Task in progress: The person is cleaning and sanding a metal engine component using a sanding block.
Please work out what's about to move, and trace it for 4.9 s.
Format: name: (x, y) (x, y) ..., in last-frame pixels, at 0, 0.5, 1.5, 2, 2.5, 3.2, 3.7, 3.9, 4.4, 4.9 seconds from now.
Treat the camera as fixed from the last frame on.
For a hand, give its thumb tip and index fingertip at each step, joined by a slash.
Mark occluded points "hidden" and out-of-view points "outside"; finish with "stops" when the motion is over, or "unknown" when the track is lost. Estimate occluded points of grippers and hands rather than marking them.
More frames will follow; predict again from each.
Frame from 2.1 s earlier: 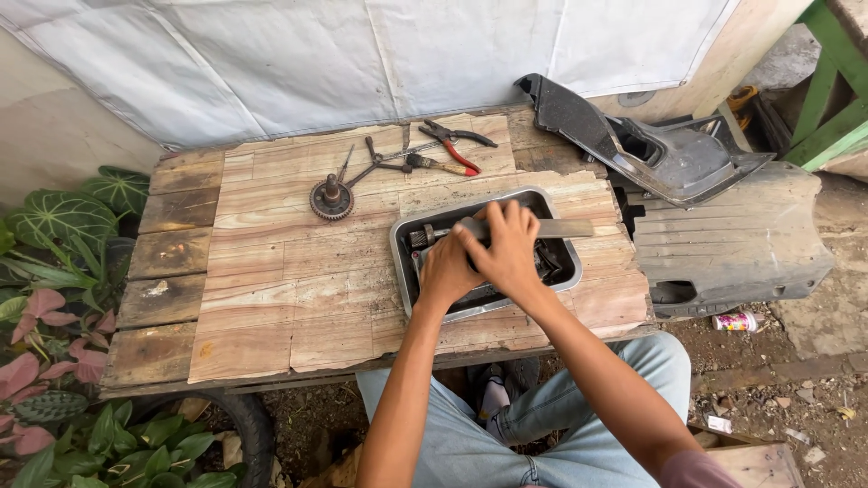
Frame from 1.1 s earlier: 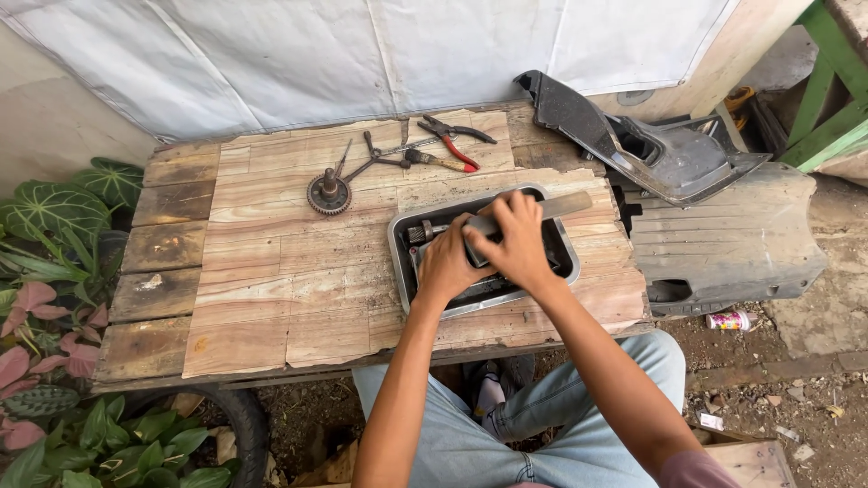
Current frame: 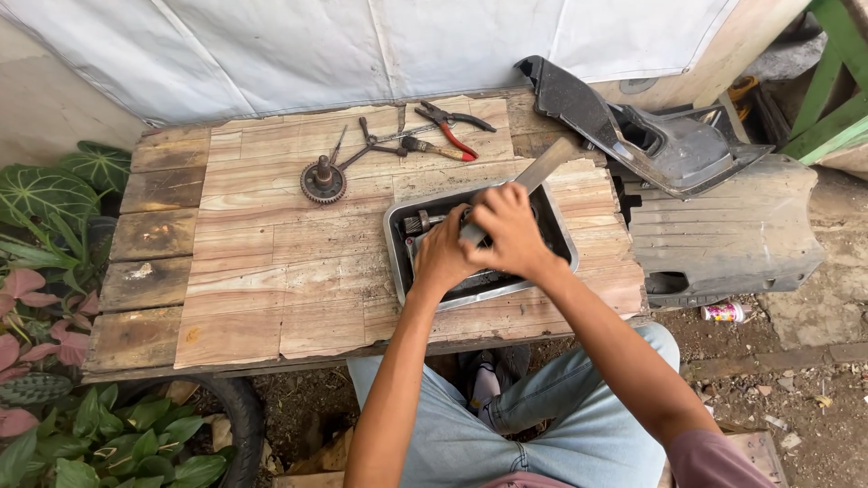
long gray sanding block: (517, 191) (545, 197) (520, 202) (510, 202) (529, 191) (509, 205) (531, 198) (533, 195) (505, 200) (525, 188)
right hand: (458, 240)/(473, 219) (493, 224)/(506, 205) (464, 244)/(481, 226) (465, 251)/(477, 228) (475, 240)/(486, 217) (467, 243)/(477, 222) (469, 234)/(488, 214) (470, 230)/(486, 211) (460, 250)/(472, 224) (479, 244)/(486, 216)

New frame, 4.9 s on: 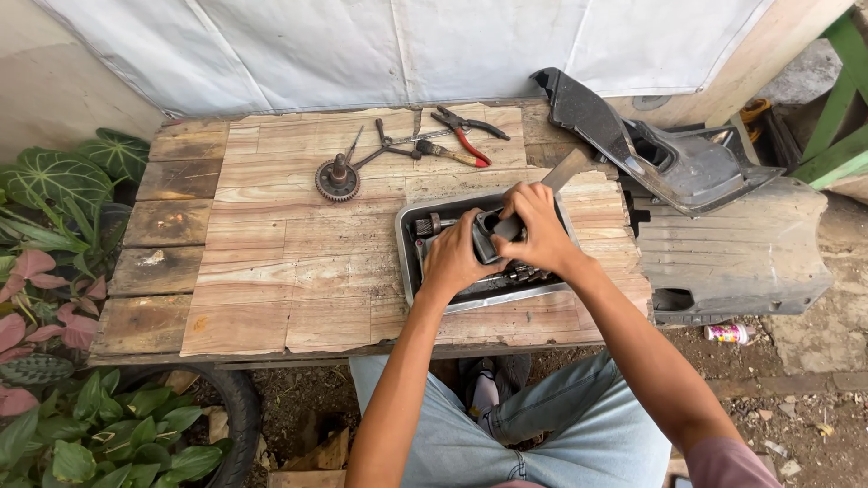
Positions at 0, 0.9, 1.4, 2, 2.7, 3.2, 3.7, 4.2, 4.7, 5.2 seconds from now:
long gray sanding block: (540, 194) (525, 191) (509, 193) (497, 188) (579, 173) (543, 191) (552, 191) (553, 231) (539, 235) (539, 238)
metal engine component with round opening: (484, 237) (481, 236) (477, 238) (489, 237) (503, 236) (493, 237) stops
right hand: (491, 247)/(500, 220) (485, 260)/(490, 229) (480, 263)/(484, 232) (468, 258)/(470, 230) (526, 216)/(540, 194) (496, 248)/(508, 226) (503, 254)/(513, 231) (489, 259)/(511, 243) (475, 261)/(494, 247) (472, 266)/(492, 252)

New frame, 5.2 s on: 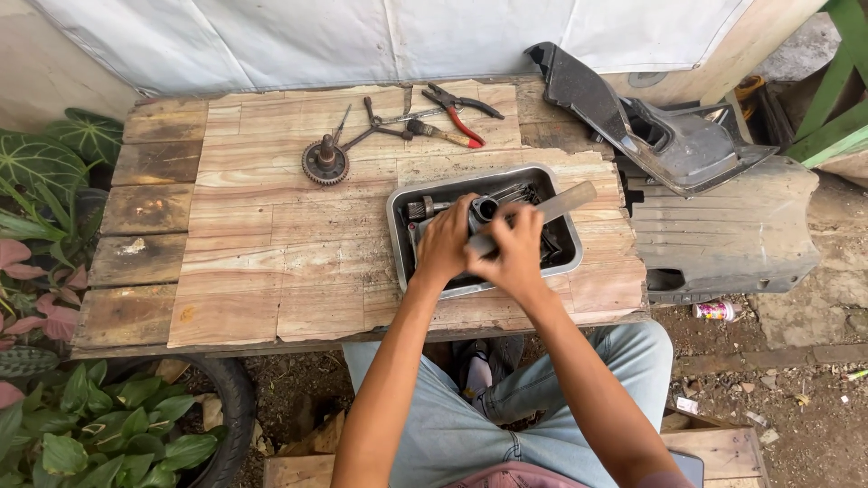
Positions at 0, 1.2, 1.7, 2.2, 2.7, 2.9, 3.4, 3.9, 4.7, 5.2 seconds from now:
long gray sanding block: (532, 218) (539, 217) (540, 215) (549, 207) (567, 211) (559, 223) (528, 225) (528, 219) (527, 218) (525, 245)
left hand: (479, 236)/(475, 194) (474, 239)/(473, 194) (486, 244)/(474, 196) (501, 247)/(474, 196) stops
right hand: (464, 248)/(483, 234) (471, 250)/(490, 236) (479, 248)/(503, 227) (529, 217)/(538, 199) (548, 222)/(560, 200) (570, 223)/(576, 224) (519, 263)/(544, 223) (519, 257)/(537, 213) (524, 247)/(532, 213) (520, 274)/(537, 239)

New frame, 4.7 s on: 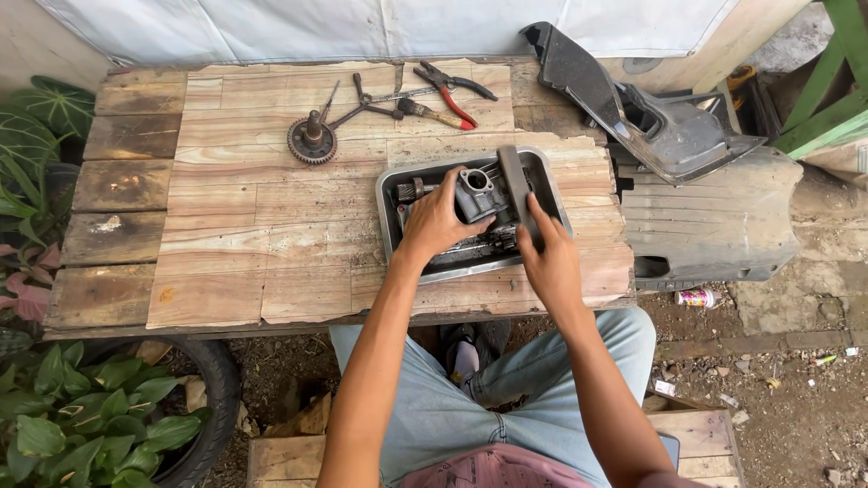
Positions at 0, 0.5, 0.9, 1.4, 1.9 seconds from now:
long gray sanding block: (521, 199) (517, 227) (526, 215) (506, 244) (490, 251)
right hand: (516, 229)/(525, 195) (511, 256)/(530, 221) (523, 252)/(537, 220) (496, 248)/(528, 220) (492, 247)/(521, 211)

